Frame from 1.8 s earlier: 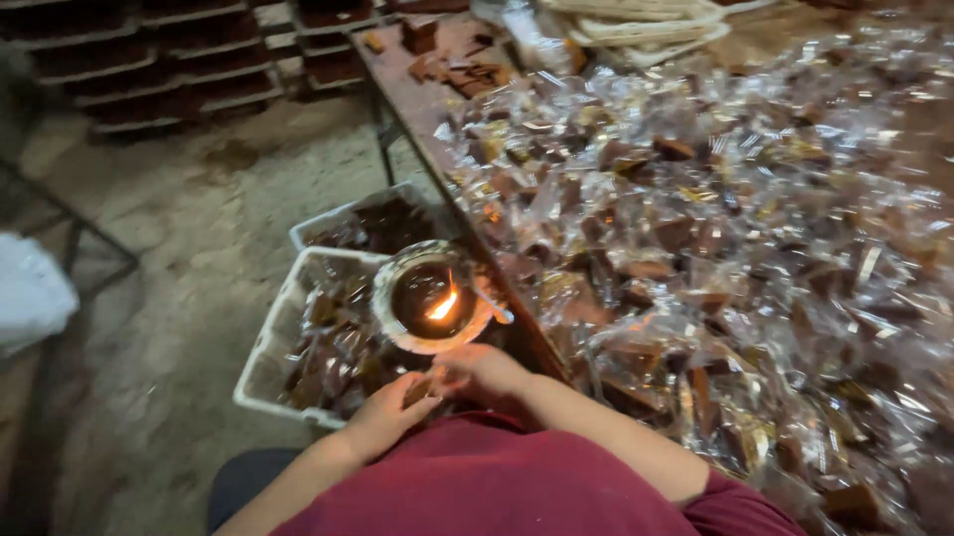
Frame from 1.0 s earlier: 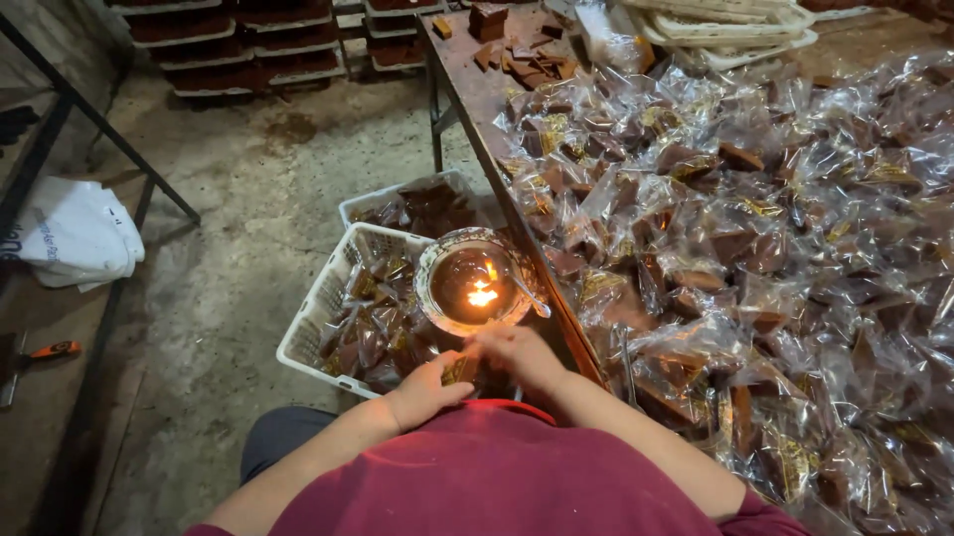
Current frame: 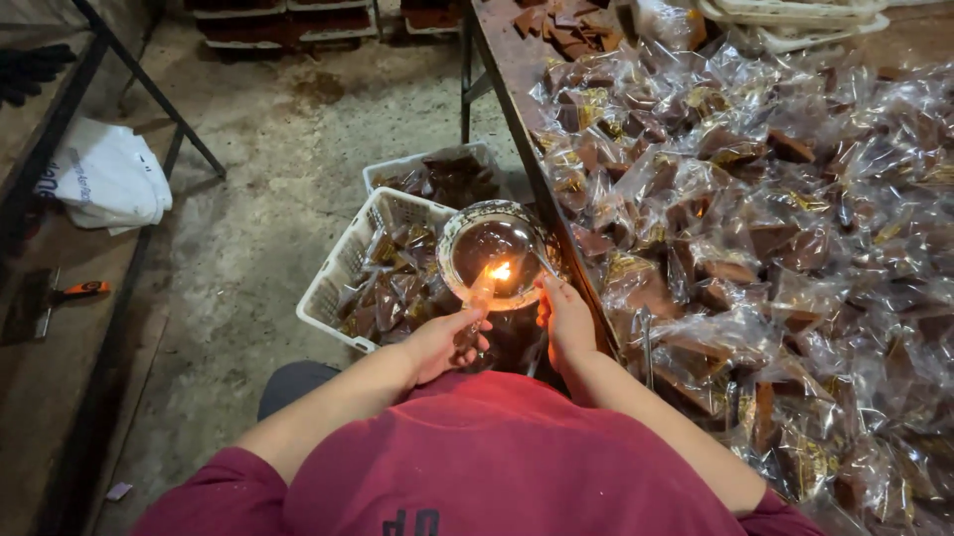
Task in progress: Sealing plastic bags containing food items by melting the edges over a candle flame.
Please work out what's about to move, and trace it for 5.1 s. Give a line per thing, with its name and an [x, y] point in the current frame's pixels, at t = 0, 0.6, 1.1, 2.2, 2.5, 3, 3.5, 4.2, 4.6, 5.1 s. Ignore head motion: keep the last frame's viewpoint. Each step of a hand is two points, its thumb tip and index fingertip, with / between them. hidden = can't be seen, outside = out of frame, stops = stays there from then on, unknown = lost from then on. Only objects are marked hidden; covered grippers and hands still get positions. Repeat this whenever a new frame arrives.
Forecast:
clear bag with brown food piece: [480, 310] [475, 344] hidden hidden hidden hidden hidden hidden hidden hidden
clear bag with brown food piece: hidden [634, 285] [629, 275] [466, 348] [460, 344] [486, 334] [487, 317] [472, 345] hidden hidden
left hand: [479, 310]/[488, 324] [479, 340]/[472, 309] [440, 319]/[432, 309] [469, 331]/[466, 326] [454, 317]/[450, 319] [495, 358]/[478, 347] [493, 309]/[493, 326] [479, 340]/[469, 322] [388, 312]/[381, 303] [352, 350]/[359, 348]
right hand: [548, 277]/[538, 285] [481, 330]/[492, 353] [607, 282]/[636, 254] [489, 329]/[493, 291] [488, 334]/[493, 329] [524, 290]/[522, 303] [541, 280]/[538, 285] [480, 342]/[490, 353] [503, 333]/[508, 336] [650, 375]/[674, 377]

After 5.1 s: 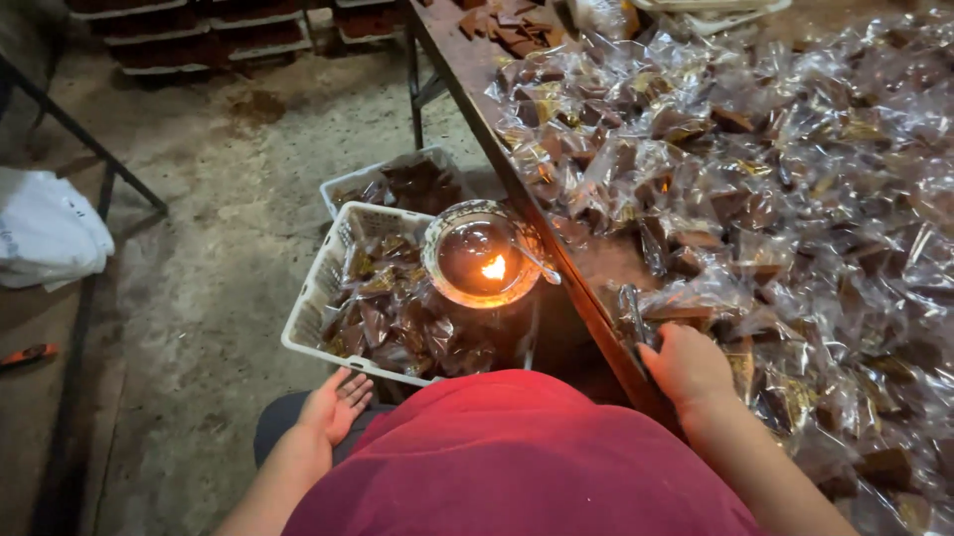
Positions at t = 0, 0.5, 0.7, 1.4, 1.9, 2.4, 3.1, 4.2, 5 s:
clear bag with brown food piece: hidden hidden hidden hidden hidden hidden [649, 325] [499, 286] [441, 301]
left hand: [344, 370]/[350, 367] [333, 372]/[342, 369] [332, 372]/[343, 369] [332, 371]/[342, 368] [325, 374]/[334, 369] [328, 376]/[334, 370] [329, 375]/[335, 371] [460, 327]/[461, 292] [470, 328]/[454, 302]
right hand: [641, 344]/[662, 343] [763, 321]/[768, 305] [860, 353]/[870, 352] [639, 319]/[661, 276] [683, 270]/[701, 261] [734, 272]/[746, 267] [648, 321]/[646, 286] [498, 299]/[492, 304] [484, 330]/[470, 306]

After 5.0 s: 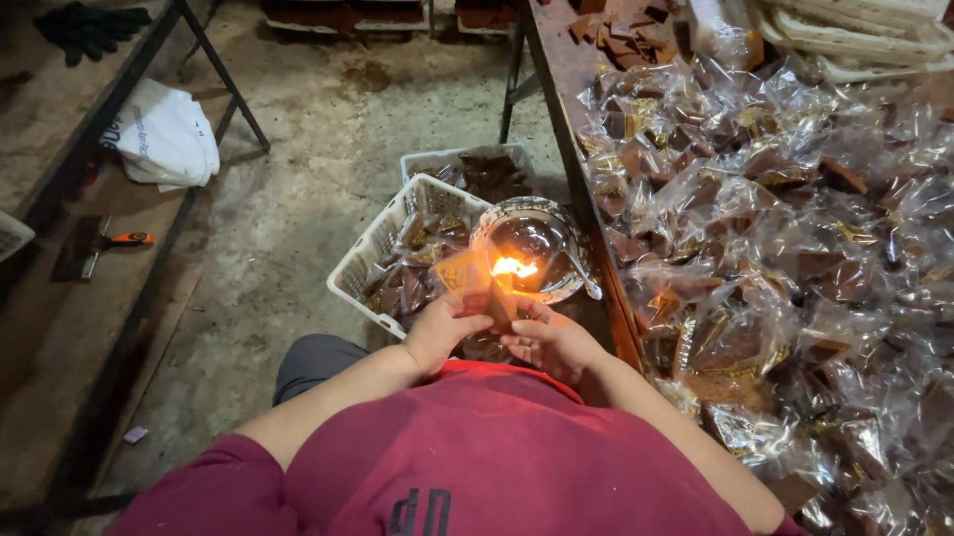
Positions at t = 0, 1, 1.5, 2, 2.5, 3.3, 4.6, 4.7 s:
clear bag with brown food piece: [480, 287] [473, 315] [476, 315] [475, 319] [504, 325] [487, 315] [494, 335] [497, 335]
left hand: [501, 320]/[493, 292] [508, 352]/[500, 353] [503, 357]/[482, 370] [510, 364]/[500, 355] [484, 340]/[485, 337] [478, 328]/[474, 300] [489, 326]/[484, 322] [484, 322]/[476, 320]
right hand: [513, 326]/[507, 300] [499, 338]/[488, 315] [488, 351]/[493, 357] [489, 356]/[492, 340] [516, 315]/[520, 333] [511, 315]/[513, 314] [498, 314]/[516, 272] [503, 309]/[501, 289]

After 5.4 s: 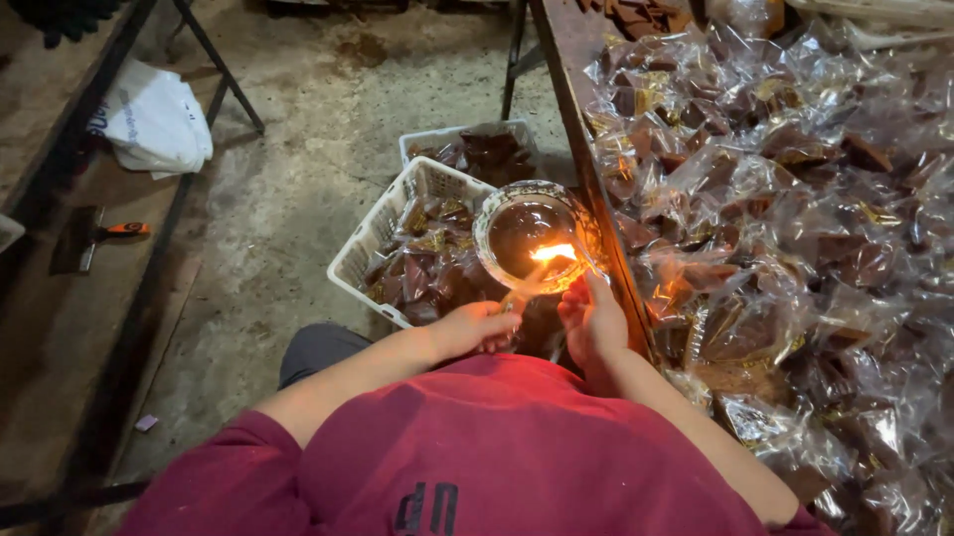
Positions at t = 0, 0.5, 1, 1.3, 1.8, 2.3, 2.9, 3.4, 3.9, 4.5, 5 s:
clear bag with brown food piece: [525, 298] [528, 294] [504, 315] [464, 289] hidden hidden hidden hidden hidden hidden hidden
left hand: [521, 322]/[510, 331] [526, 291]/[529, 308] [498, 318]/[489, 292] [449, 277]/[432, 268] [496, 367]/[512, 334] [538, 491]/[579, 458] [534, 473]/[568, 459] [546, 434]/[574, 435] [550, 425]/[579, 420] [508, 393]/[543, 397] unknown
right hand: [585, 271]/[579, 283] [564, 272]/[554, 280] [505, 317]/[512, 334] [507, 315]/[512, 334] [503, 336]/[492, 287] [493, 426]/[457, 345] [484, 410]/[451, 347] [500, 402]/[465, 339] [508, 381]/[481, 328] [590, 320]/[547, 290] [571, 319]/[552, 301]

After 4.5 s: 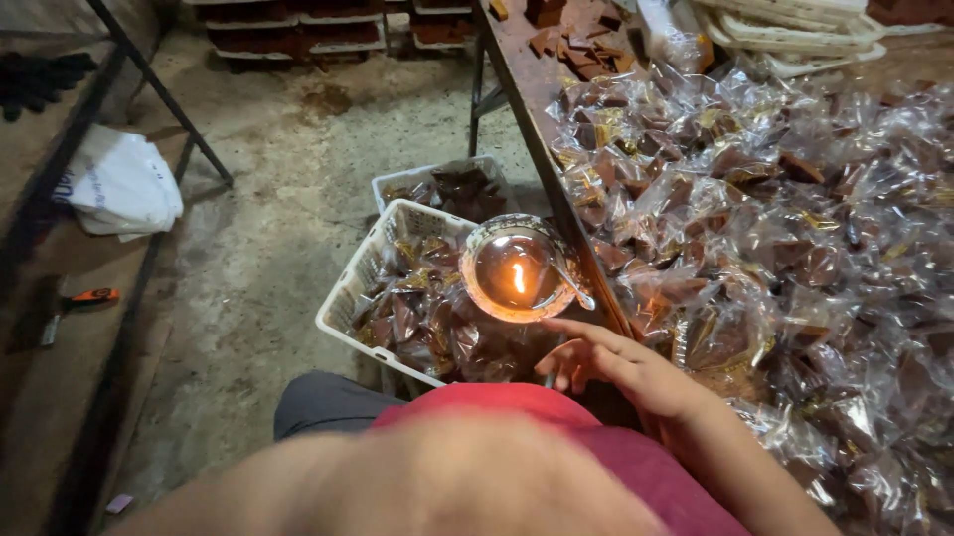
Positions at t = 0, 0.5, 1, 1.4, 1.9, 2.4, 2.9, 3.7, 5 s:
clear bag with brown food piece: [665, 289] [665, 289] [665, 289] [673, 299] [646, 298] [520, 370] [524, 365] [512, 320] [452, 356]
right hand: [592, 353]/[545, 326] [567, 349]/[545, 333] [591, 326]/[577, 314] [658, 301]/[711, 280] [673, 286]/[668, 286] [534, 333]/[532, 312] [518, 348]/[523, 358] [568, 303]/[554, 300] [624, 296]/[637, 282]

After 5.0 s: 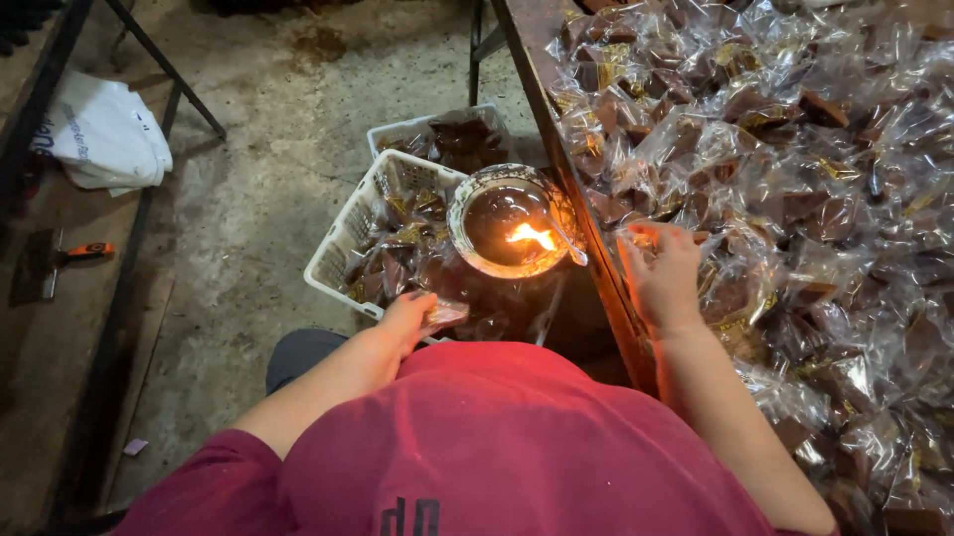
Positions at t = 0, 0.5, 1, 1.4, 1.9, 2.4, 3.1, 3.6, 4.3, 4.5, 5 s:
clear bag with brown food piece: hidden hidden hidden hidden hidden hidden [674, 266] [504, 307] [506, 312] [505, 313] [489, 318]
left hand: [439, 295]/[437, 294] [420, 276]/[375, 275] [394, 246]/[357, 250] [437, 272]/[406, 262] [432, 308]/[443, 291] [388, 329]/[383, 300] [384, 362]/[383, 362] [486, 290]/[494, 297] [498, 313]/[493, 294] [488, 309]/[488, 297] [476, 302]/[471, 299]
right hand: [621, 249]/[636, 235] [604, 303]/[618, 265] [604, 299]/[616, 266] [607, 296]/[618, 265] [605, 296]/[614, 264] [608, 296]/[617, 263] [678, 259]/[712, 238] [495, 348]/[503, 282] [524, 287]/[526, 294] [551, 272]/[550, 267] [516, 312]/[518, 300]

